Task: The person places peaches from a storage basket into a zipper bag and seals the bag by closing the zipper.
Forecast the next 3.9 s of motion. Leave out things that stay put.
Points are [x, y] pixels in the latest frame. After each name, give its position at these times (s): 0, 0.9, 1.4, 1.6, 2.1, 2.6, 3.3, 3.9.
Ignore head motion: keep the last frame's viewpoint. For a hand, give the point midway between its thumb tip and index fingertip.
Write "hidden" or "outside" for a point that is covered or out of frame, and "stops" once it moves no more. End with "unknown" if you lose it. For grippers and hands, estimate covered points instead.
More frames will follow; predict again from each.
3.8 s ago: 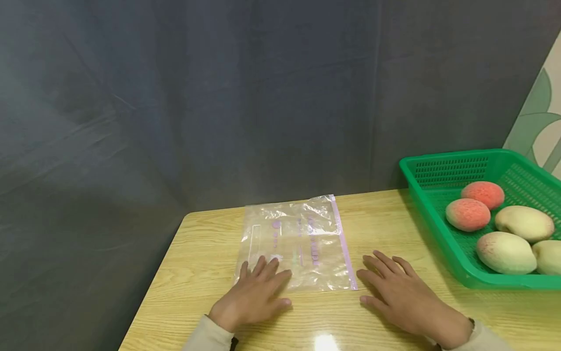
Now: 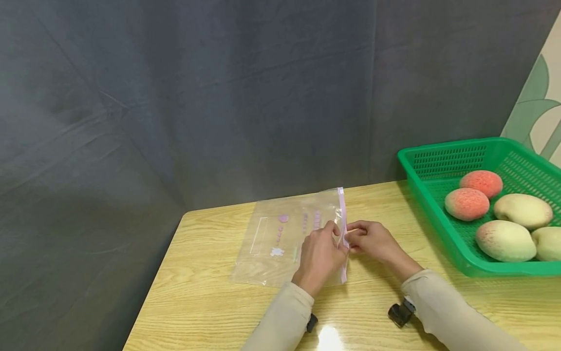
left hand: [347, 243] [345, 238] [331, 228] [331, 228] [324, 218] [327, 218] [319, 218] [325, 220]
right hand: [352, 234] [350, 240] [349, 244] [349, 243] [353, 242] [355, 236] [360, 230] [378, 223]

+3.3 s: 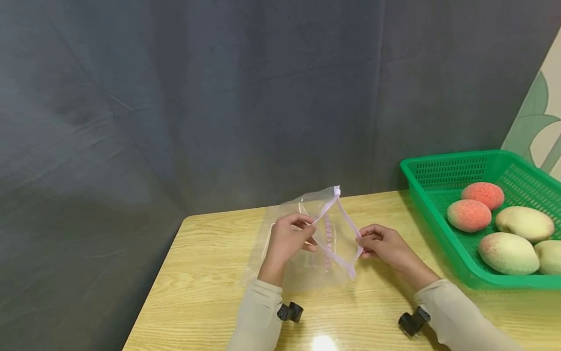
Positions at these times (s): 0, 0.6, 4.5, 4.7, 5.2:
pale peach with red speckled tip: [508, 253] [508, 253] [494, 228] [488, 225] hidden
right hand: [362, 238] [381, 231] [486, 219] [484, 214] unknown

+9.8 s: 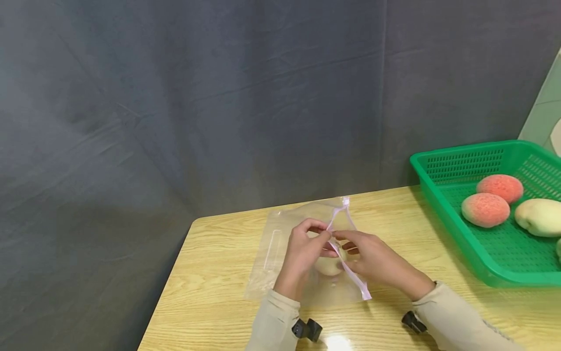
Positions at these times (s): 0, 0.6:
right hand: [342, 249] [373, 240]

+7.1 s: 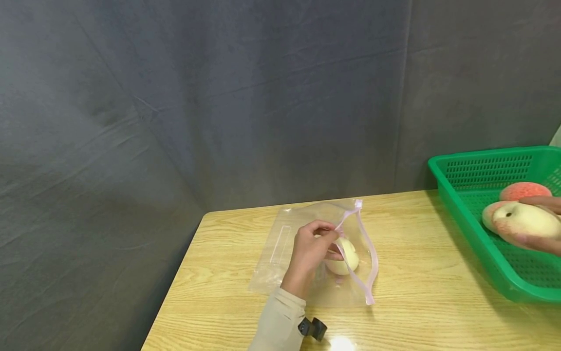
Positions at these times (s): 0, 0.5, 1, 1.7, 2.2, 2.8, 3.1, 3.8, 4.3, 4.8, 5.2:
pale yellow peach with dark stem hole: hidden hidden hidden [446, 231] [416, 238] [394, 246] [383, 251] [370, 257] [370, 254] [371, 251] [365, 254]

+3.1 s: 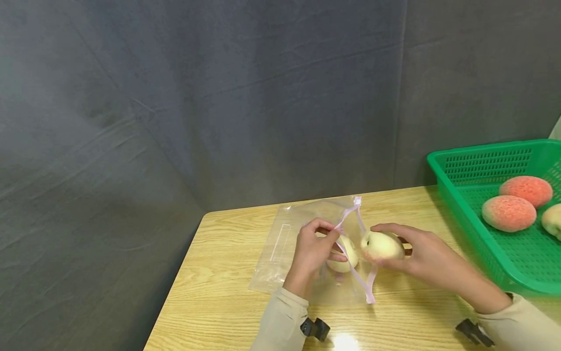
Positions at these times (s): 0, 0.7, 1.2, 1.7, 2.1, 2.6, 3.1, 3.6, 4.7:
pale yellow peach with dark stem hole: [382, 249] [369, 254] [369, 252] [370, 248] [364, 251] [357, 258] [357, 263] [355, 262] [345, 264]
right hand: [380, 246] [366, 253] [367, 249] [369, 243] [364, 249] [360, 253] [362, 261] [368, 263] [370, 253]

